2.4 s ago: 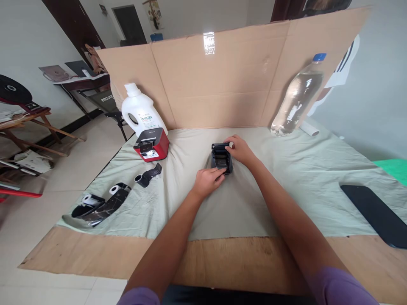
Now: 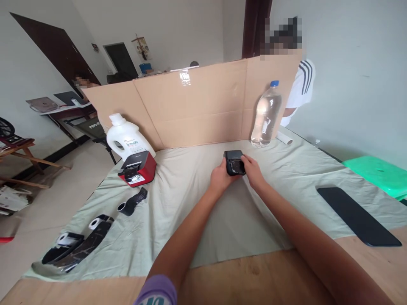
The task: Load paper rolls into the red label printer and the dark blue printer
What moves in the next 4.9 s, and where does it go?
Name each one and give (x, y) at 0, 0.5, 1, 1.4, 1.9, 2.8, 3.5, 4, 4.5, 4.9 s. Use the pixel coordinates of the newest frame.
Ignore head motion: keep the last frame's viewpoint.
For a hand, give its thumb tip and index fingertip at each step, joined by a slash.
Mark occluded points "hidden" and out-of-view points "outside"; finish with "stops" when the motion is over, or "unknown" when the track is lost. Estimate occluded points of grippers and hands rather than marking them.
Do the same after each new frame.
dark blue printer: (235, 163) (267, 156) stops
red label printer: (138, 169) (138, 169) (138, 169) (138, 169) (138, 168) (200, 174) (203, 176) stops
thin purple-black paper roll: (127, 208) (127, 208) (127, 208) (127, 208) (127, 208) (127, 208) (153, 192) (135, 199) (137, 196) (122, 198)
left hand: (240, 176)/(227, 157) (275, 168)/(261, 151) (267, 169)/(256, 155) (149, 157)/(144, 148) (122, 170)/(126, 169) (186, 181)/(184, 171) (161, 192)/(157, 182) (142, 198)/(139, 199) (129, 191)/(135, 195) (128, 196)/(125, 197)
right hand: (241, 157)/(238, 155) (281, 151)/(274, 149) (276, 151)/(271, 149) (232, 160)/(235, 150) (131, 181)/(146, 155) (195, 192)/(210, 160) (199, 192)/(213, 164) stops

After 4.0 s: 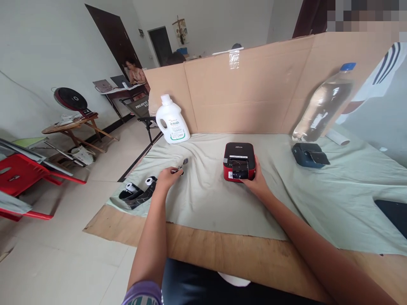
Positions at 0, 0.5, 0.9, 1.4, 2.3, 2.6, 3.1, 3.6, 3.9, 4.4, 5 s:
thin purple-black paper roll: (176, 170) (177, 169) (166, 167) (167, 170) (167, 170) (167, 170) (167, 170) (167, 170) (167, 170) (167, 170) (162, 160)
black marbled paper roll: hidden hidden hidden hidden (239, 164) (239, 164) (240, 163) (238, 153) (205, 149) (179, 158) (176, 159)
left hand: (183, 170)/(179, 171) (173, 163)/(175, 167) (171, 167)/(168, 167) (216, 159)/(214, 163) unknown
right hand: (238, 177)/(253, 153) (237, 177)/(249, 155) (237, 177)/(252, 153) (237, 176)/(250, 153) (239, 175)/(252, 154) (250, 177)/(252, 158) (239, 163)/(234, 163) (235, 157)/(235, 152) (201, 149)/(199, 145) (177, 158)/(177, 153) (164, 165)/(164, 163)

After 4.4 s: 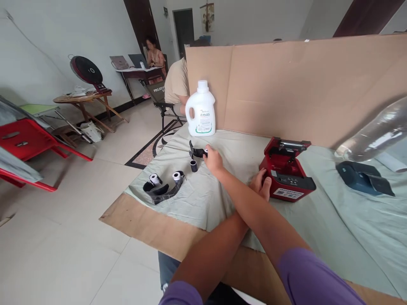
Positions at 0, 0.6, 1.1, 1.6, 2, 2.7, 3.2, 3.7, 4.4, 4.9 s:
red label printer: (286, 176) (289, 175) (297, 177) (298, 176) (302, 177) (306, 177) (306, 175) (301, 173) stops
thin purple-black paper roll: (194, 166) (195, 154) (293, 157) (279, 160) (280, 165) (287, 171) hidden hidden hidden hidden
left hand: (268, 176)/(267, 167) (261, 175)/(265, 170) (264, 175)/(266, 172) (264, 175)/(266, 172) (267, 175)/(268, 172) (285, 167)/(285, 171) (296, 169)/(289, 176) (274, 168)/(276, 154) (277, 166)/(278, 155) (277, 170)/(273, 153)
right hand: (205, 154)/(205, 148) (198, 160)/(197, 159) (301, 170)/(295, 163) (288, 169)/(281, 162) (287, 167)/(281, 166) (312, 148)/(306, 142) (306, 171)/(302, 159) (309, 172)/(301, 158) (308, 170)/(299, 161) (307, 175)/(302, 161)

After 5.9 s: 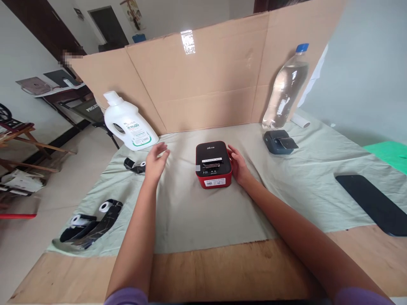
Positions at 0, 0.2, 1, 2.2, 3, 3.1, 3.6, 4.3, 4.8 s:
dark blue printer: (279, 142) (279, 142) (279, 142) (279, 142) (279, 144) (278, 142) (236, 151) (219, 165) (216, 167)
red label printer: (213, 164) (214, 165) (213, 164) (138, 152) stops
black marbled paper roll: (143, 166) (144, 165) (143, 185) (145, 188) stops
left hand: (171, 153)/(168, 145) (150, 168)/(145, 158) (149, 183)/(145, 175) (126, 149)/(130, 145) (236, 219)/(241, 199) (237, 224)/(243, 203) (237, 228)/(243, 206) (230, 218)/(235, 209) (204, 170)/(208, 160)
right hand: (231, 154)/(228, 147) (231, 154)/(228, 147) (228, 156)/(227, 147) (143, 162)/(144, 148) (276, 155)/(292, 146) (271, 147)/(286, 140) (228, 160)/(246, 146) (209, 177)/(227, 157) (212, 179)/(225, 158)

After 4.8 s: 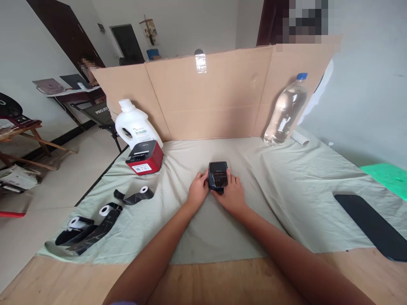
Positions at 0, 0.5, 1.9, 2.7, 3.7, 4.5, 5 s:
black marbled paper roll: hidden hidden (218, 169) (218, 168) (143, 194) (209, 162) (218, 168)
left hand: (206, 178)/(211, 168) (205, 177)/(212, 179) (208, 165)/(211, 157) (217, 170)/(217, 166) (138, 197)/(136, 188) (206, 154)/(201, 160) (215, 162)/(211, 162)
right hand: (214, 188)/(227, 168) (211, 191)/(228, 167) (211, 190)/(227, 168) (211, 187)/(226, 169) (214, 183)/(226, 168) (233, 171)/(230, 170) (232, 172)/(230, 172)

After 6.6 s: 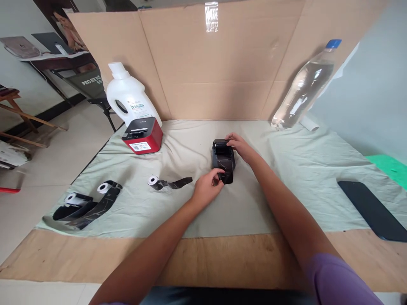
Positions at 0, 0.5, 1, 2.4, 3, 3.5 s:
dark blue printer: (223, 159) (222, 161) (222, 162) (294, 144) stops
black marbled paper roll: (155, 182) (155, 182) (155, 182) (155, 182) (149, 180) (107, 198)
left hand: (220, 182)/(225, 174) (220, 182)/(225, 174) (216, 179)/(214, 162) (231, 151)/(229, 135) (157, 181)/(157, 172) (120, 194)/(110, 191)
right hand: (228, 144)/(227, 141) (223, 151)/(221, 144) (213, 157)/(226, 143) (251, 146)/(257, 130) (224, 165)/(224, 153) (224, 165)/(224, 153)

